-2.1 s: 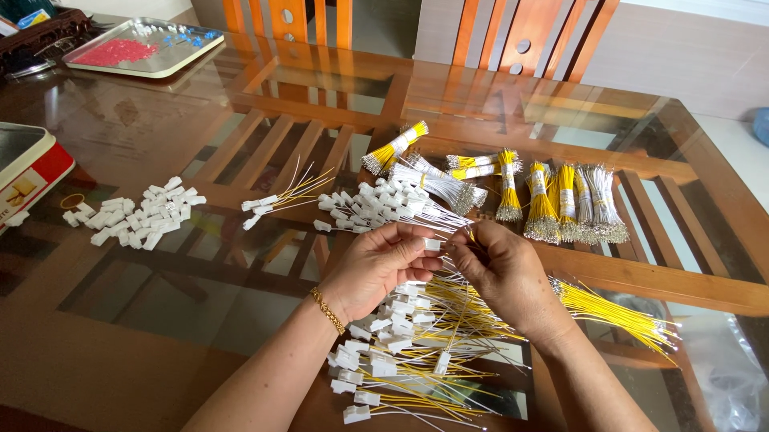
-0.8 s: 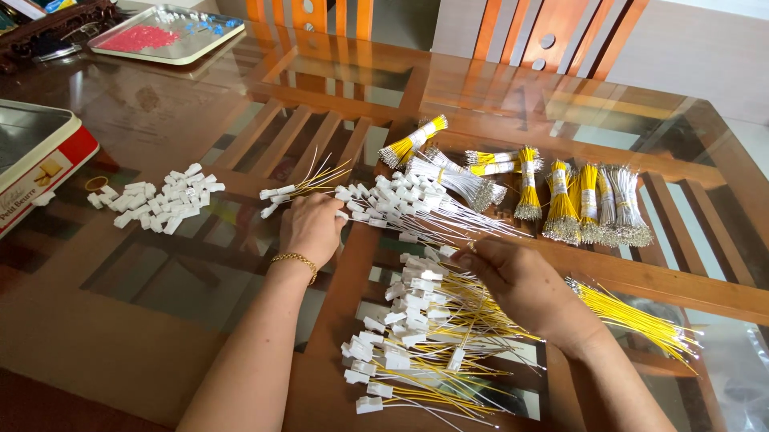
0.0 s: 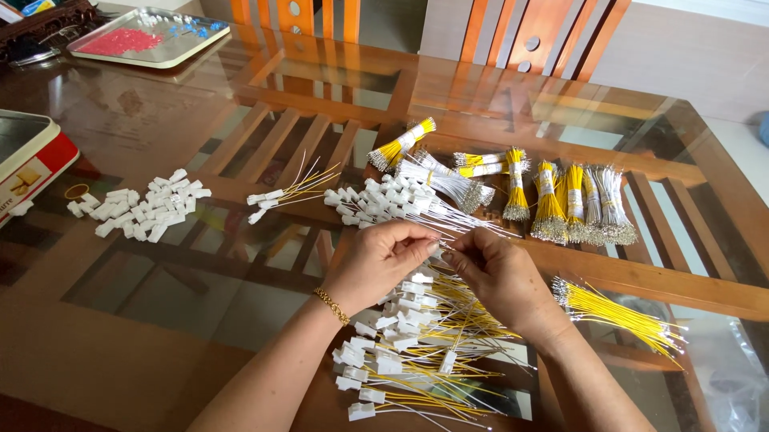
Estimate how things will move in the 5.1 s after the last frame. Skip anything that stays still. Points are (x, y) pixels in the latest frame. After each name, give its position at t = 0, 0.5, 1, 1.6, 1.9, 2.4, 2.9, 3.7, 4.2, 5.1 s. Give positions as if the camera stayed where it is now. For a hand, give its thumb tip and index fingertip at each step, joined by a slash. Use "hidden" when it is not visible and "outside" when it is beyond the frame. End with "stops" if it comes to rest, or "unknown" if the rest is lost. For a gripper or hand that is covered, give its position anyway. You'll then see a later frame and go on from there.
white connector with wire: (433, 242) (431, 246) (429, 244) (435, 248) (432, 246) (437, 251) (440, 257) (438, 254) (438, 254) hidden
white connector with wire: hidden hidden hidden hidden hidden hidden hidden (373, 227) (424, 239) (436, 248)
few loose yellow wires: (454, 247) (452, 247) (462, 243) (472, 242) (474, 237) (471, 241) (474, 247) (465, 245) (462, 244) (472, 255)
left hand: (429, 246)/(436, 242) (425, 246)/(433, 242) (429, 249)/(434, 239) (426, 243)/(435, 242) (421, 238)/(428, 237) (432, 243)/(436, 242) (375, 232)/(377, 224) (373, 231)/(376, 225) (420, 244)/(431, 230) (426, 247)/(433, 237)
right hand: (449, 263)/(455, 259) (444, 262)/(446, 260) (451, 255)/(452, 255) (453, 259)/(459, 253) (455, 262)/(457, 261) (453, 259)/(455, 262) (459, 254)/(456, 268) (462, 255)/(463, 249) (461, 247)/(461, 240) (459, 253)/(460, 247)

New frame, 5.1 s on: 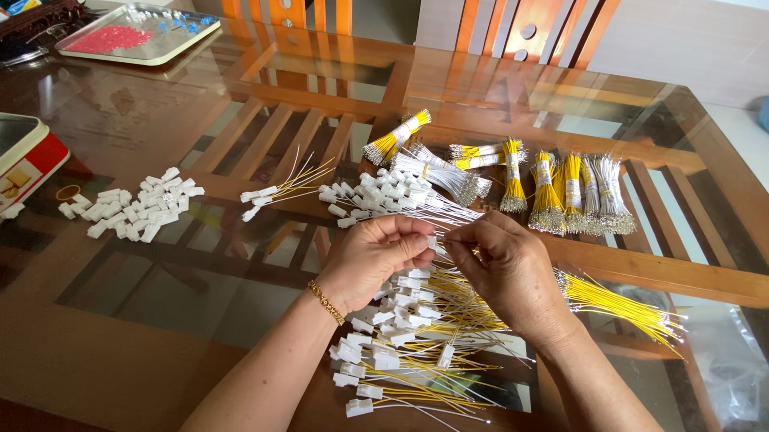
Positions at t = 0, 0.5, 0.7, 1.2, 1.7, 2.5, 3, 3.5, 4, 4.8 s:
white connector with wire: hidden hidden hidden hidden hidden hidden (345, 227) (385, 202) (428, 236) (439, 244)
small bunch of yellow wires: hidden hidden hidden hidden (599, 287) (572, 228) (479, 223) (477, 232) (472, 236) (466, 232)
left hand: (421, 241)/(428, 231) (426, 241)/(432, 234) (429, 244)/(434, 236) (439, 252)/(442, 246) (430, 245)/(433, 241) (384, 209)/(393, 200) (349, 235)/(344, 219) (382, 206)/(382, 192) (417, 234)/(425, 227) (425, 242)/(433, 235)
right hand: (454, 247)/(456, 241) (456, 252)/(456, 247) (452, 250)/(456, 244) (550, 241)/(547, 234) (598, 294)/(601, 288) (580, 251)/(579, 242) (466, 241)/(466, 240) (463, 245)/(461, 247) (464, 257)/(469, 255) (459, 254)/(454, 253)

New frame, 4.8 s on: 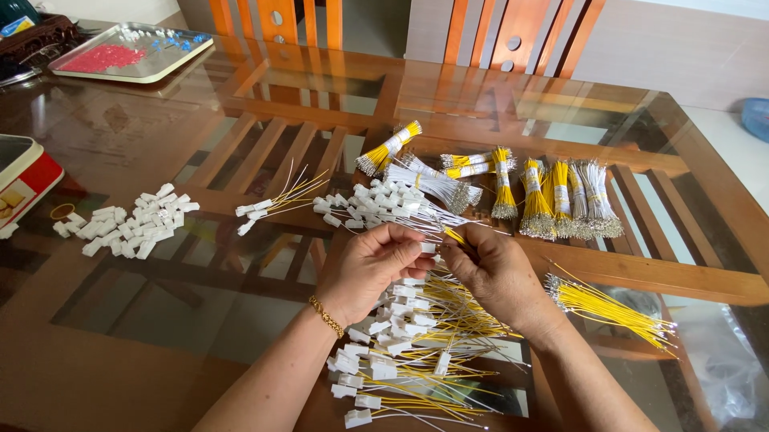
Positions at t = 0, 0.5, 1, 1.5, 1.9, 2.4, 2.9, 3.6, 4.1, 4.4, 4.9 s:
white connector with wire: hidden hidden hidden (334, 229) (380, 216) (423, 241) (417, 240) (418, 245) stops
small bunch of yellow wires: (454, 235) (451, 238) (441, 250) (456, 232) (458, 235) (457, 236) (460, 237) (461, 237) (455, 240) (457, 235) (446, 241)
left hand: (415, 245)/(422, 239) (418, 250)/(424, 244) (413, 250)/(420, 245) (337, 235)/(339, 229) (379, 224)/(383, 213) (423, 248)/(427, 243) (411, 239)/(419, 228) (410, 233)/(419, 236) (410, 234)/(416, 243) (405, 230)/(413, 236) (413, 234)/(418, 238)
right hand: (447, 257)/(443, 256) (446, 260)/(442, 260) (441, 270)/(448, 283) (453, 245)/(451, 235) (442, 249)/(444, 248) (437, 257)/(442, 250) (442, 250)/(446, 254) (442, 258)/(448, 257) (438, 258)/(445, 260) (438, 255)/(440, 261) (439, 258)/(439, 253)

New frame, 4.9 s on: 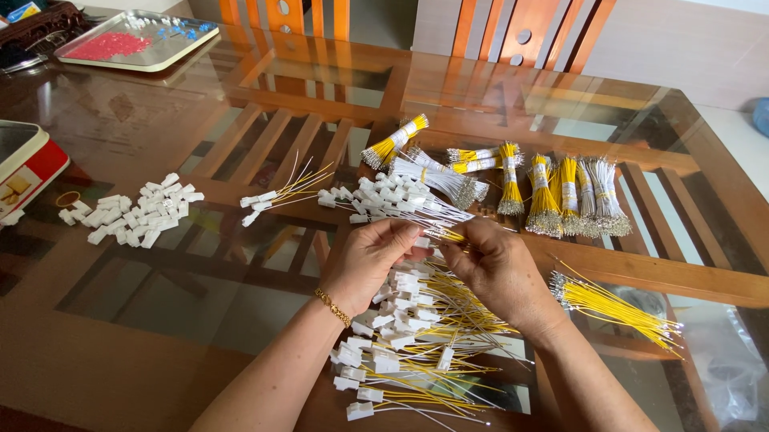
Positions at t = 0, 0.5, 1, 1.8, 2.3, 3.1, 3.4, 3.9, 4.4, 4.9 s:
white connector with wire: hidden hidden hidden (373, 160) (425, 236) (426, 242) (428, 244) (431, 245) (432, 250) hidden
white connector with wire: hidden hidden hidden hidden hidden hidden hidden hidden (340, 206) (368, 208)
small bunch of yellow wires: (453, 236) (450, 240) (445, 252) (485, 218) (468, 231) (461, 238) (453, 241) (452, 239) (450, 242) (463, 230)
left hand: (420, 229)/(425, 233) (422, 237)/(427, 245) (344, 185)/(352, 179) (364, 169)/(376, 160) (422, 245)/(428, 228) (420, 239)/(429, 232) (420, 239)/(429, 233) (426, 239)/(431, 236) (341, 211)/(345, 202) (365, 216)/(370, 202)
right hand: (445, 254)/(445, 248) (443, 257)/(446, 252) (444, 263)/(444, 276) (464, 231)/(463, 235) (455, 247)/(462, 238) (450, 254)/(452, 248) (440, 255)/(440, 253) (447, 255)/(446, 249) (445, 252)/(442, 265) (459, 239)/(463, 239)

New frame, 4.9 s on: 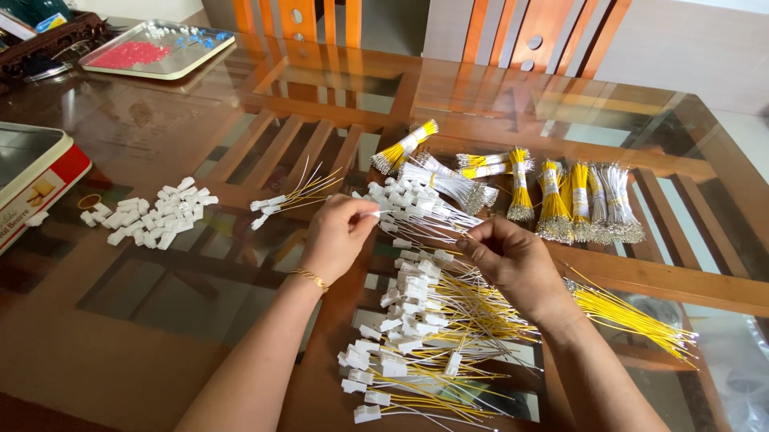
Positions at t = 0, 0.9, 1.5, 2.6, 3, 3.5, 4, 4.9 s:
white connector with wire: (374, 215) (425, 242) (427, 243) (437, 248) (435, 253) (434, 251) (436, 251) hidden
small bunch of yellow wires: (469, 238) (469, 242) (473, 242) (467, 242) (459, 242) (459, 243) (457, 241) (505, 208)
left hand: (370, 222)/(376, 209) (422, 245)/(428, 229) (416, 238)/(422, 219) (428, 250)/(439, 235) (429, 254)/(439, 240) (426, 251)/(436, 238) (429, 251)/(438, 239) (435, 215)/(436, 210)
right hand: (464, 247)/(468, 247) (455, 253)/(455, 251) (459, 252)/(462, 253) (455, 257)/(456, 260) (455, 258)/(458, 266) (451, 264)/(455, 268) (453, 257)/(454, 257) (504, 223)/(504, 223)

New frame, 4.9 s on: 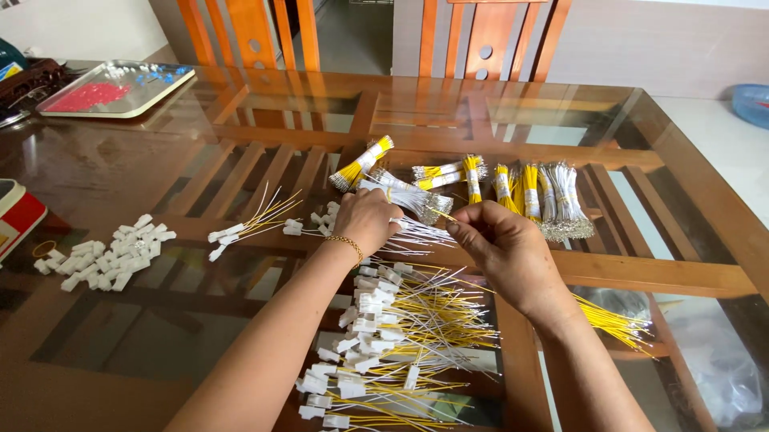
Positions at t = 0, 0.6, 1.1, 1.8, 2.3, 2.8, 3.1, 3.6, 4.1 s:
white connector with wire: (392, 220) (395, 206) (380, 247) (376, 247) (387, 255) (386, 251) (388, 254) (393, 259) (397, 270)
small bunch of yellow wires: (448, 217) (456, 223) (420, 246) (423, 244) (422, 247) (423, 245) (421, 243) (416, 251) (443, 226)
left hand: (396, 227)/(397, 221) (399, 211)/(403, 204) (375, 250)/(384, 248) (375, 251)/(384, 232) (381, 256)/(392, 243) (378, 250)/(389, 239) (382, 252)/(392, 242) (387, 256)/(395, 247) (379, 292)/(390, 280)
right hand: (448, 233)/(449, 232) (445, 240)/(440, 239) (426, 259)/(422, 255) (415, 254)/(417, 252) (413, 262)/(417, 257) (416, 261)/(416, 260) (415, 260)/(414, 256) (405, 264)/(408, 258) (441, 237)/(436, 240)

